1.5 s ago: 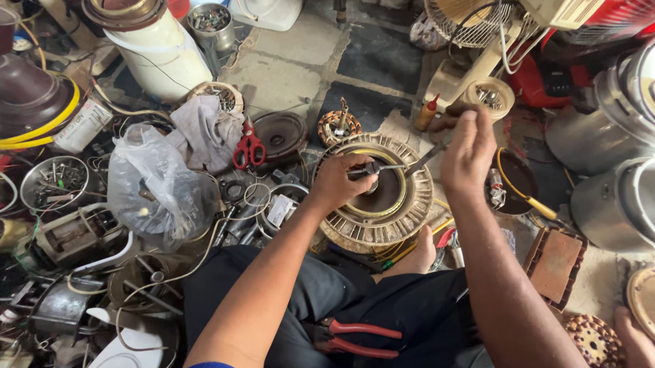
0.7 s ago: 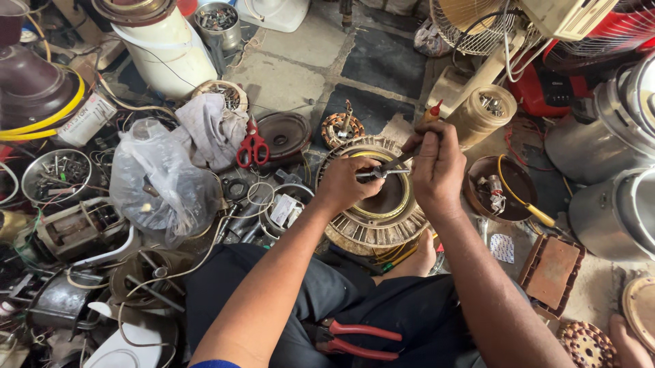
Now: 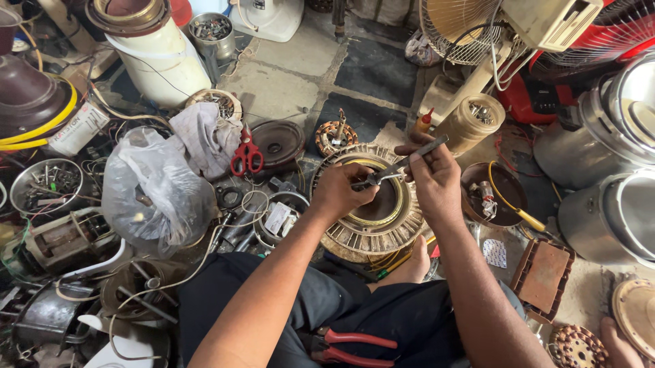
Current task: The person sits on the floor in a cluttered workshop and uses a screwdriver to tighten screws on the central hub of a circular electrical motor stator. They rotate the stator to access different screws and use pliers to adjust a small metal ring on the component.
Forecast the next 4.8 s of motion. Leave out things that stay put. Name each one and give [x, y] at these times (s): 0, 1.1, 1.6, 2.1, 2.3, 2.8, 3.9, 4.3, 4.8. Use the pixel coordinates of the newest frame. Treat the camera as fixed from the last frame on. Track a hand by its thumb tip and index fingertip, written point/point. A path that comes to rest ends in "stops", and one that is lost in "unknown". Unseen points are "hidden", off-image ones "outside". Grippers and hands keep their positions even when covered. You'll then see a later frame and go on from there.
flat dark metal strip: [407, 160] [456, 190] [403, 299] [439, 204] [430, 205] [433, 186] [411, 176] [393, 159] [383, 162]
small black-handled screwdriver: [375, 180] [374, 180] [371, 184] [373, 181] [374, 182] [375, 183] [369, 185] [365, 182] [362, 184]
left hand: [377, 189]/[371, 176] [377, 191]/[368, 172] [375, 191]/[369, 178] [376, 190]/[369, 175] [377, 192]/[369, 175] [378, 194]/[372, 179] [379, 192]/[372, 180] [375, 190]/[372, 173] [358, 194]/[359, 151]
right hand: [415, 154]/[413, 134] [471, 167]/[459, 165] [408, 324]/[404, 311] [471, 199]/[466, 193] [448, 189]/[457, 175] [497, 175]/[490, 179] [438, 168]/[448, 175] [383, 158]/[395, 157] [377, 159]/[389, 159]

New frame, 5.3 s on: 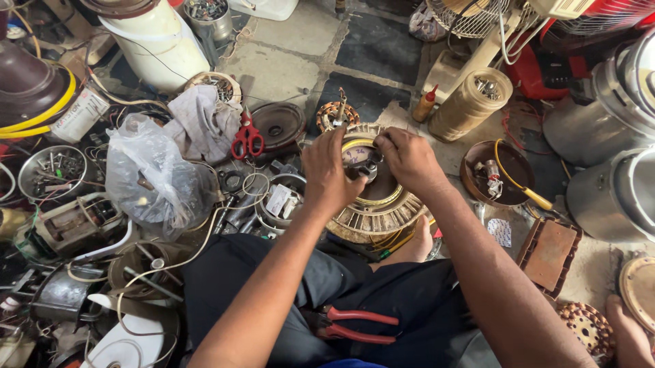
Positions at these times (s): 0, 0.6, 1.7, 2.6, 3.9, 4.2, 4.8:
left hand: [365, 177]/[343, 125] [370, 187]/[360, 163] [365, 186]/[356, 169] [361, 186]/[355, 166] [360, 189]/[357, 162] [365, 186]/[360, 163] [367, 189]/[364, 164]
right hand: [381, 140]/[385, 139] [385, 132]/[388, 134] [374, 144]/[377, 140] [372, 142]/[373, 138] [385, 162]/[397, 136] [412, 185]/[420, 178] [426, 186]/[437, 174]

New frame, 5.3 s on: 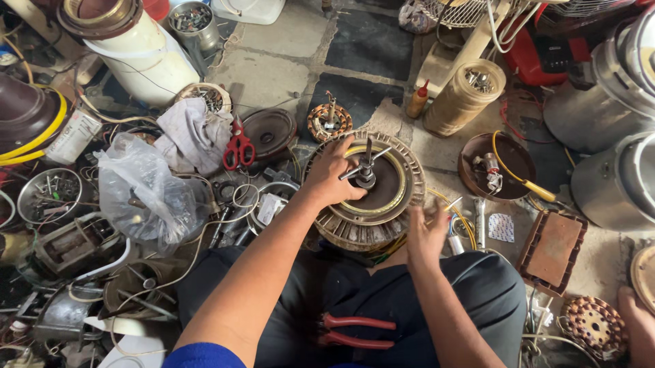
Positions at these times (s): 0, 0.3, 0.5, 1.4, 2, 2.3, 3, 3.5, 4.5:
small black-handled screwdriver: [365, 164] [354, 172] [357, 172] [355, 172] [364, 168] [348, 167] [357, 170] [357, 170] [368, 165]
left hand: [362, 193]/[355, 165] [364, 193]/[357, 168] [361, 197]/[358, 160] [359, 190]/[356, 160] [368, 186]/[356, 139] [344, 181]/[341, 155] [340, 178]/[338, 161] [334, 150]/[337, 143] [375, 176]/[369, 154]
right hand: [419, 206]/[437, 194] [366, 187]/[377, 151] [364, 184]/[373, 154] [362, 182]/[375, 157] [369, 180]/[382, 151] [357, 179]/[374, 151] [364, 182]/[379, 153] [362, 182]/[378, 155] [401, 172]/[400, 145]

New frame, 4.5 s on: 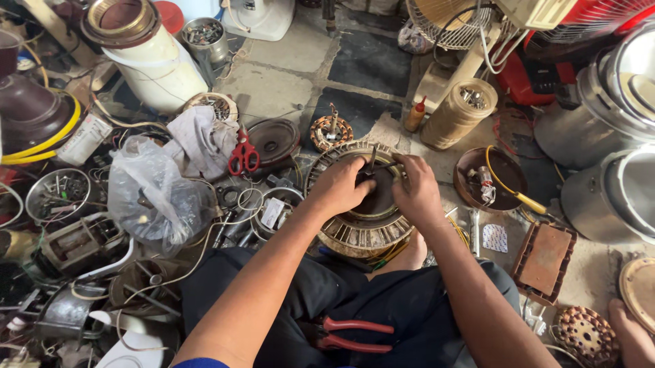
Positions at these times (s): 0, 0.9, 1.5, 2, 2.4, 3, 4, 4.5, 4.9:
flat dark metal strip: [372, 157] [372, 157] [372, 157] [378, 160] [385, 160] [393, 160] [425, 191] [418, 186] [404, 205]
small black-handled screwdriver: [366, 172] [375, 173] [379, 174] [368, 171] [370, 173] [373, 174] stops
right hand: [398, 179]/[398, 153] [396, 210]/[401, 202] [398, 208]/[404, 199] [373, 163]/[382, 168] [393, 128]/[400, 132] [400, 167]/[389, 150] [426, 199]/[415, 192] [422, 196]/[410, 188] [394, 216]/[382, 213]

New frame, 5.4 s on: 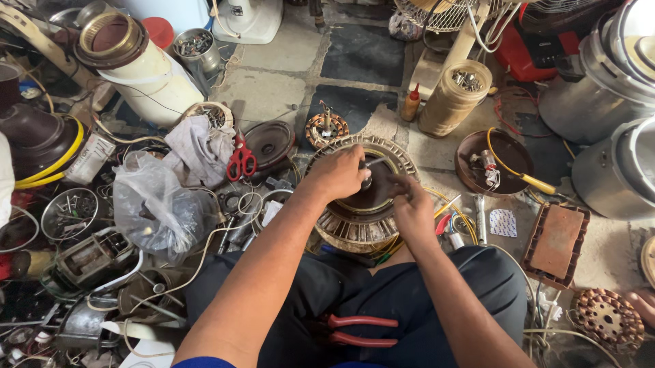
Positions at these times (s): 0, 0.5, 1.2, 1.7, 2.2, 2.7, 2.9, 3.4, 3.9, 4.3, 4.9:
flat dark metal strip: [394, 181] [386, 169] [428, 176] [376, 165] [377, 162] [377, 160] [379, 159] [381, 145] [376, 142] [366, 149] [369, 149]
small black-handled screwdriver: [368, 164] [371, 170] [369, 164] [354, 170] [352, 170] [350, 168] [350, 169] [356, 167] [356, 167] [349, 170] [349, 171]
right hand: [401, 200]/[391, 179] [404, 187]/[389, 164] [444, 164]/[426, 161] [388, 158]/[397, 163] [386, 156]/[396, 162] [386, 155]/[392, 159] [394, 144]/[399, 149] [385, 111]/[384, 134] [369, 117]/[374, 135] [356, 132]/[362, 143] [356, 152]/[359, 151]

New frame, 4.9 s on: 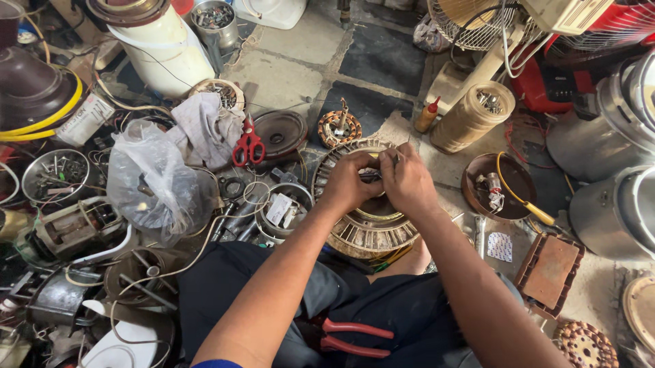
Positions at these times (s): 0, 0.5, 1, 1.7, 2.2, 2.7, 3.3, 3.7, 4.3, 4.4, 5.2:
small black-handled screwdriver: [370, 175] [372, 173] [372, 172] [389, 167] [391, 166] [386, 168] [389, 171] [388, 171] [379, 174] stops
red-handled pliers: [346, 336] [346, 336] [346, 336] [356, 315] [439, 141] [410, 153] [361, 321] [349, 338] stops
left hand: [384, 184]/[379, 165] [384, 184]/[377, 165] [387, 179]/[381, 162] [396, 169]/[387, 163] [393, 167]/[390, 158] [392, 169]/[388, 160] [388, 175]/[383, 148] [378, 201]/[378, 155] [349, 183]/[342, 155] [353, 203]/[347, 190] [367, 204]/[361, 172]
right hand: [383, 157]/[384, 157] [393, 155]/[407, 160] [387, 149]/[396, 155] [369, 334]/[361, 301] [446, 167]/[451, 145] [421, 160]/[428, 144] [373, 333]/[374, 313] [378, 281]/[381, 258] [379, 205]/[392, 178] [374, 203]/[388, 179] [371, 202]/[387, 182]

